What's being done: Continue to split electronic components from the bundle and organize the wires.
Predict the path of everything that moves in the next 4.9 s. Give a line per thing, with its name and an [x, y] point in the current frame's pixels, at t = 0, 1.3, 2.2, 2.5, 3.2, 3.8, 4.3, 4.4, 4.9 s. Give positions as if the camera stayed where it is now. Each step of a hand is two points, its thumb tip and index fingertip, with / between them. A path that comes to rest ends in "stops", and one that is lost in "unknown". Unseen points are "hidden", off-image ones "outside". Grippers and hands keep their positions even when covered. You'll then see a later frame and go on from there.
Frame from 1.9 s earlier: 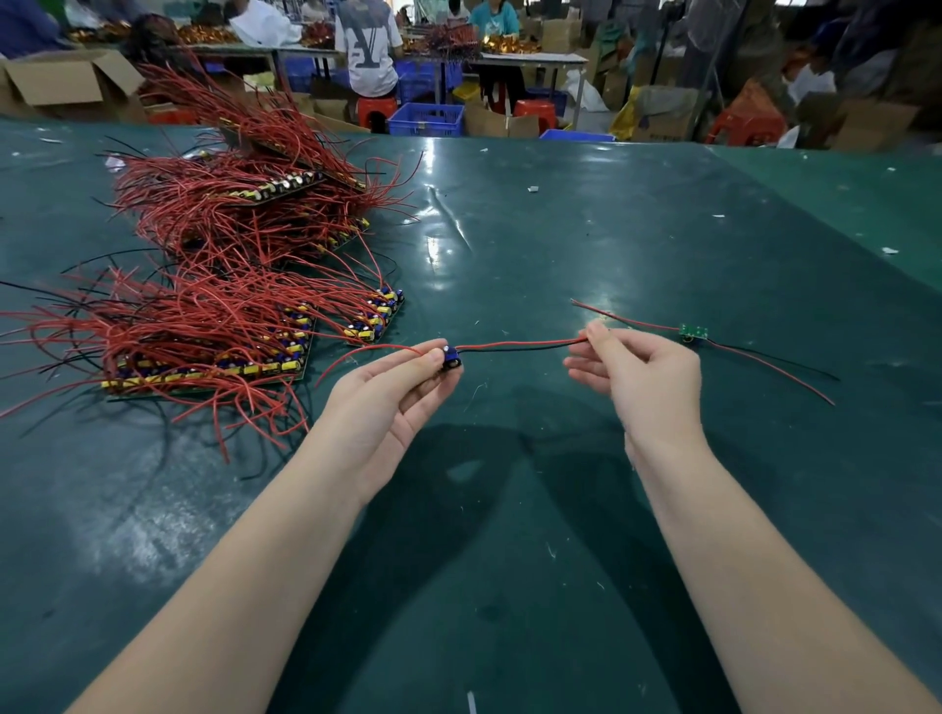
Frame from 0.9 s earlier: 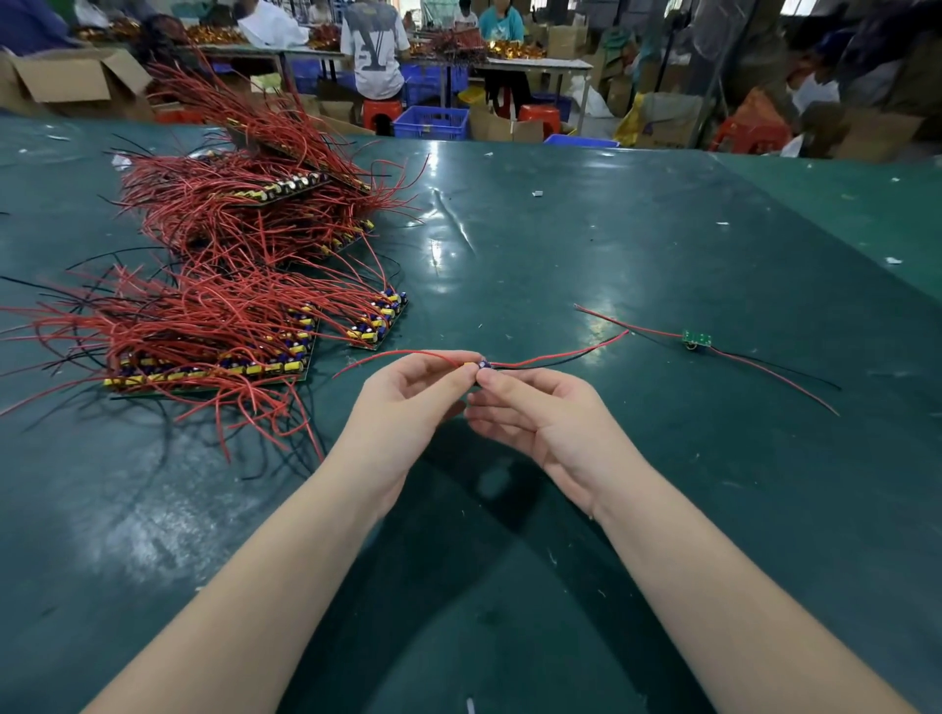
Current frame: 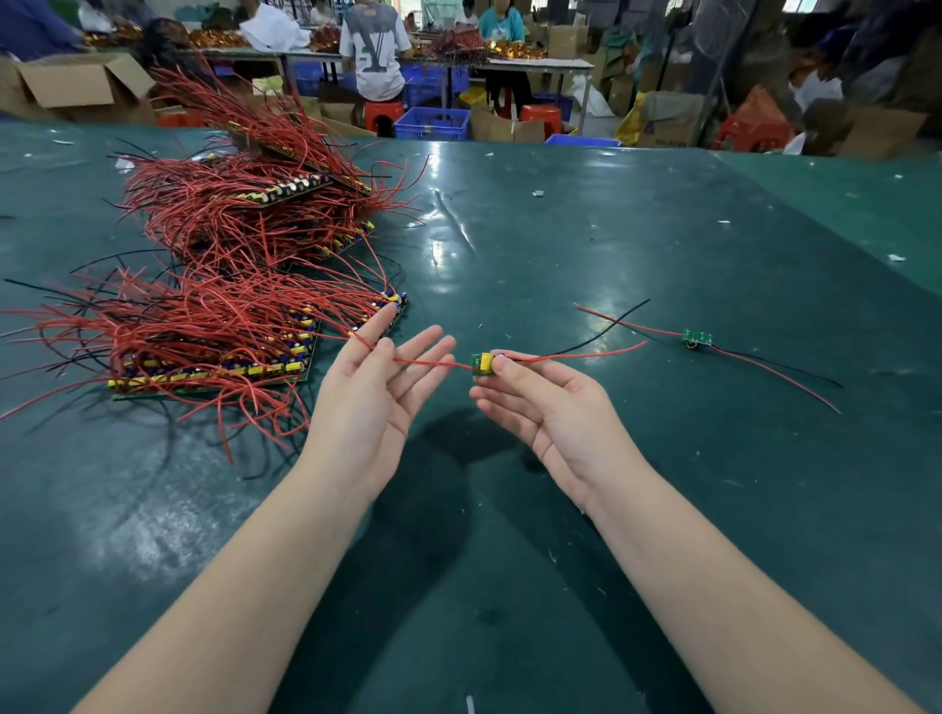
small circuit board with red and black wires: [484, 364] [507, 343] [485, 355] [482, 363] [483, 365] [483, 362] [490, 351] [486, 357] [467, 355]
left hand: [385, 338]/[398, 303] [324, 302]/[333, 281] [450, 345]/[439, 322] [445, 355]/[437, 324] [410, 341]/[415, 318] [373, 322]/[373, 300] [445, 336]/[460, 330] [475, 362]/[486, 348] [456, 357]/[465, 347]
right hand: [496, 362]/[487, 360] [521, 345]/[508, 342] [497, 360]/[495, 348] [487, 369]/[489, 354] [490, 368]/[486, 363] [494, 364]/[486, 361] [500, 357]/[490, 348] [487, 364]/[479, 355] [568, 330]/[554, 323]

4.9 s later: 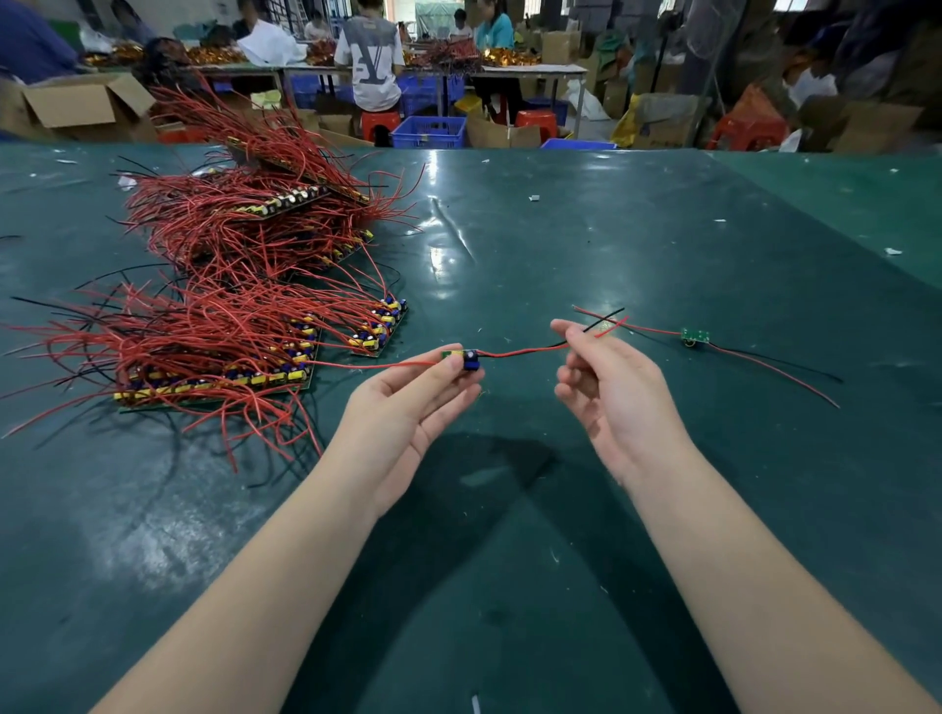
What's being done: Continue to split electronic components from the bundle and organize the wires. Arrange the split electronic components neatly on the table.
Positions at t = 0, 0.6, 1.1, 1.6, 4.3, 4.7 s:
small circuit board with red and black wires: [465, 359] [448, 344] [559, 330] [678, 342] [689, 349] [689, 349]
short strip of wired circuit boards: [377, 327] [377, 327] [377, 327] [377, 327] [476, 342] [471, 351]
left hand: [454, 361]/[463, 351] [433, 346]/[447, 336] [473, 370]/[482, 358] [423, 370]/[434, 355] unknown
right hand: [565, 332]/[551, 325] [575, 311]/[558, 317] [566, 334]/[559, 333] [650, 325]/[648, 328] [503, 392]/[499, 397] [499, 388]/[482, 388]

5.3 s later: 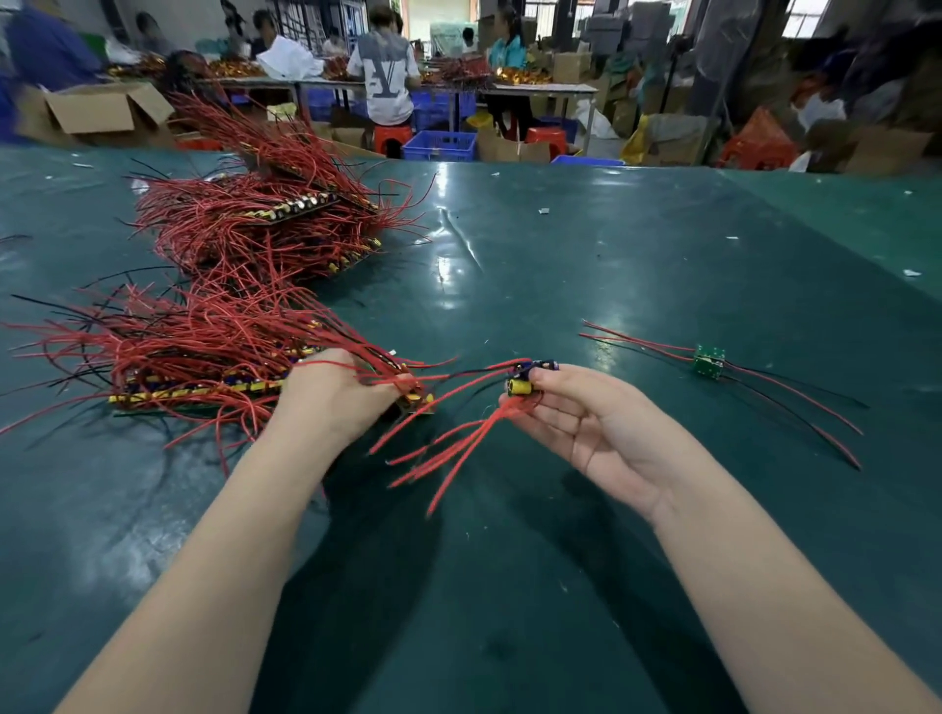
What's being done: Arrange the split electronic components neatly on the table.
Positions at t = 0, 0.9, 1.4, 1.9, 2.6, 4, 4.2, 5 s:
short strip of wired circuit boards: [403, 386] [380, 391] [363, 394] stops
small circuit board with red and black wires: [523, 386] [543, 354] [524, 362] [528, 372] [541, 381] [487, 376] [502, 353] [521, 357]
small circuit board with red and black wires: [524, 369] [539, 342] [519, 354] [510, 366] [360, 344] stops
left hand: [398, 379]/[367, 382] [501, 350]/[500, 310] [508, 364]/[529, 345] [496, 369]/[515, 358] [492, 375]/[507, 328] [481, 356]/[484, 360] [484, 341]/[485, 337] [497, 353]/[486, 353]
right hand: [526, 380]/[516, 376] [549, 348]/[532, 346] [531, 362]/[517, 364] [528, 378]/[508, 379] [536, 361]/[541, 365] [500, 391]/[496, 388] [512, 374]/[524, 358] [539, 360]/[544, 345]

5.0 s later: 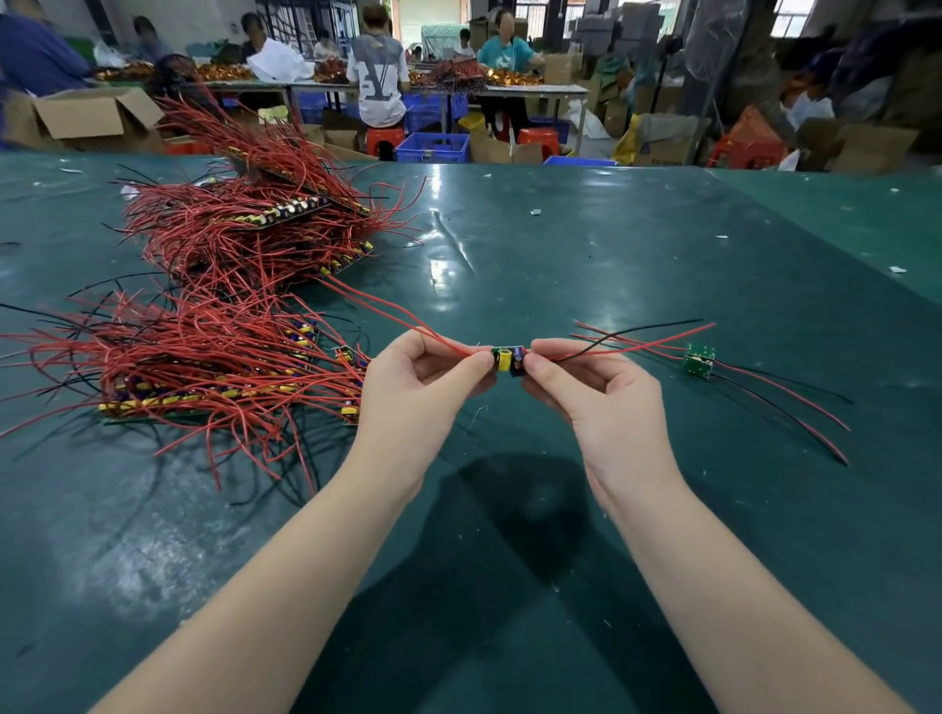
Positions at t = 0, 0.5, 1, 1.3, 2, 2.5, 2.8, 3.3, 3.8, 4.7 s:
small circuit board with red and black wires: [508, 359] [511, 356] [519, 352] [515, 349] [494, 343] [471, 347] [477, 345] [469, 343] [456, 337] [464, 355]
left hand: [485, 356]/[473, 356] [489, 358]/[470, 355] [456, 340]/[460, 341] [448, 340]/[441, 347] [392, 323]/[392, 320] [485, 353]/[480, 334] [494, 357]/[486, 332] [488, 346]/[482, 327] [459, 331]/[459, 322] [470, 350]/[471, 343]
right hand: [526, 362]/[531, 347] [539, 355]/[552, 343] [544, 359]/[557, 351] [539, 357]/[549, 349] [588, 335]/[564, 335] [545, 353]/[547, 343] [565, 344]/[553, 351] [578, 324]/[574, 329] [603, 309]/[583, 311] [619, 319]/[592, 334]

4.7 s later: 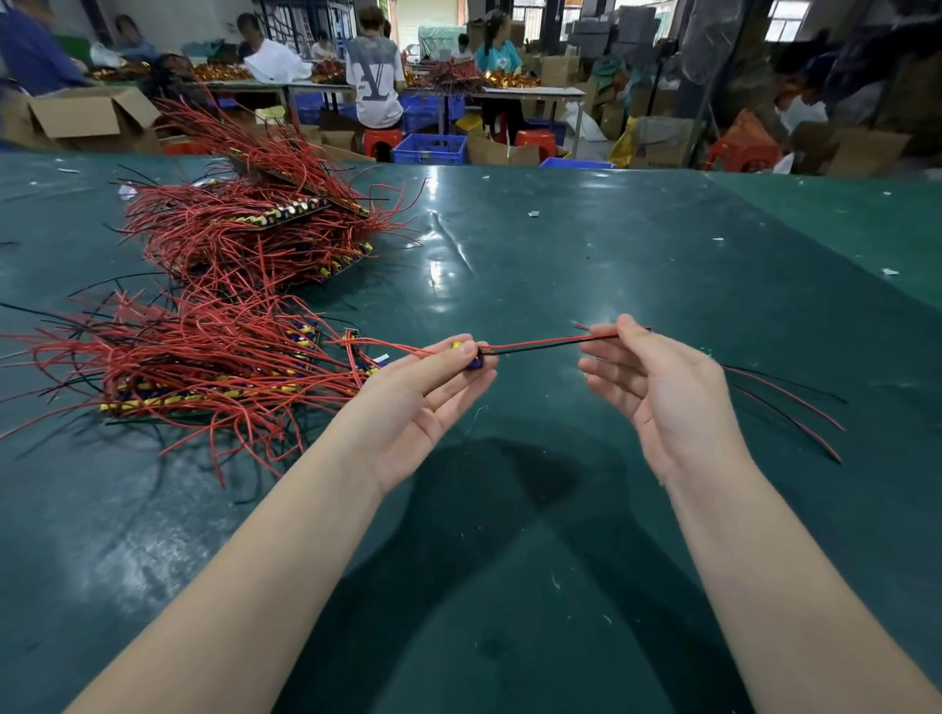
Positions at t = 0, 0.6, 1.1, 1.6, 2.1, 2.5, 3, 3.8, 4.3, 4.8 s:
small circuit board with red and black wires: [467, 355] [484, 355] [506, 369] [479, 354] [480, 356] [477, 355] [477, 355] [513, 357] [532, 366] [534, 373]
left hand: [473, 350]/[474, 343] [490, 351]/[497, 346] [512, 370]/[517, 359] [487, 353]/[487, 344] [487, 354]/[486, 344] [482, 354]/[481, 341] [483, 355]/[480, 341] [477, 334]/[500, 321] [490, 348]/[500, 334] [440, 317]/[465, 314]
right hand: [619, 319]/[592, 334] [549, 358]/[534, 336] [555, 339]/[555, 336] [584, 323]/[573, 324] [591, 335]/[581, 350] [637, 309]/[623, 314] [620, 311]/[609, 316] [529, 352]/[509, 359] [532, 355]/[519, 344] [532, 358]/[519, 350]

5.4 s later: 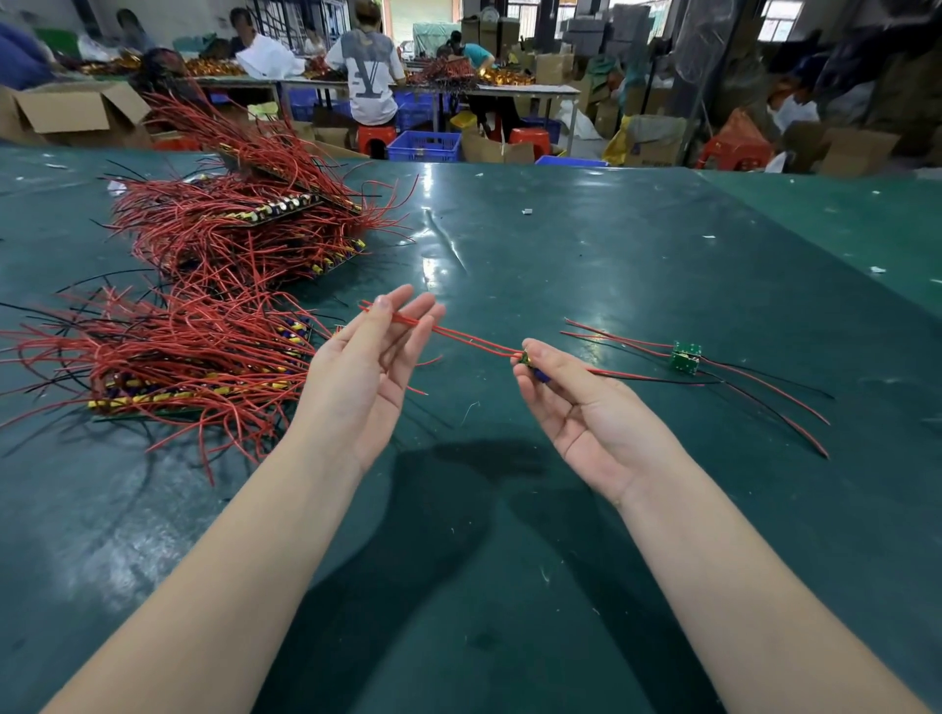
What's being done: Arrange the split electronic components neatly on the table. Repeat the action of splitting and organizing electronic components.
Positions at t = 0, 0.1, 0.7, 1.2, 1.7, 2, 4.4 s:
small circuit board with red and black wires: [533, 367] [532, 365] [634, 356] [664, 364] stops
small circuit board with red and black wires: hidden hidden hidden [348, 336] [489, 382] [495, 398] [497, 351]
left hand: [387, 297]/[413, 293] [384, 296]/[413, 293] [364, 296]/[378, 292] [382, 377]/[382, 363] [422, 420]/[463, 391] [440, 429]/[462, 395] [503, 356]/[505, 336]
right hand: [527, 351]/[523, 350] [526, 350]/[521, 348] [622, 360]/[636, 353] [610, 372]/[604, 358] [553, 376]/[538, 362] [540, 424]/[474, 375] [536, 356]/[529, 341]

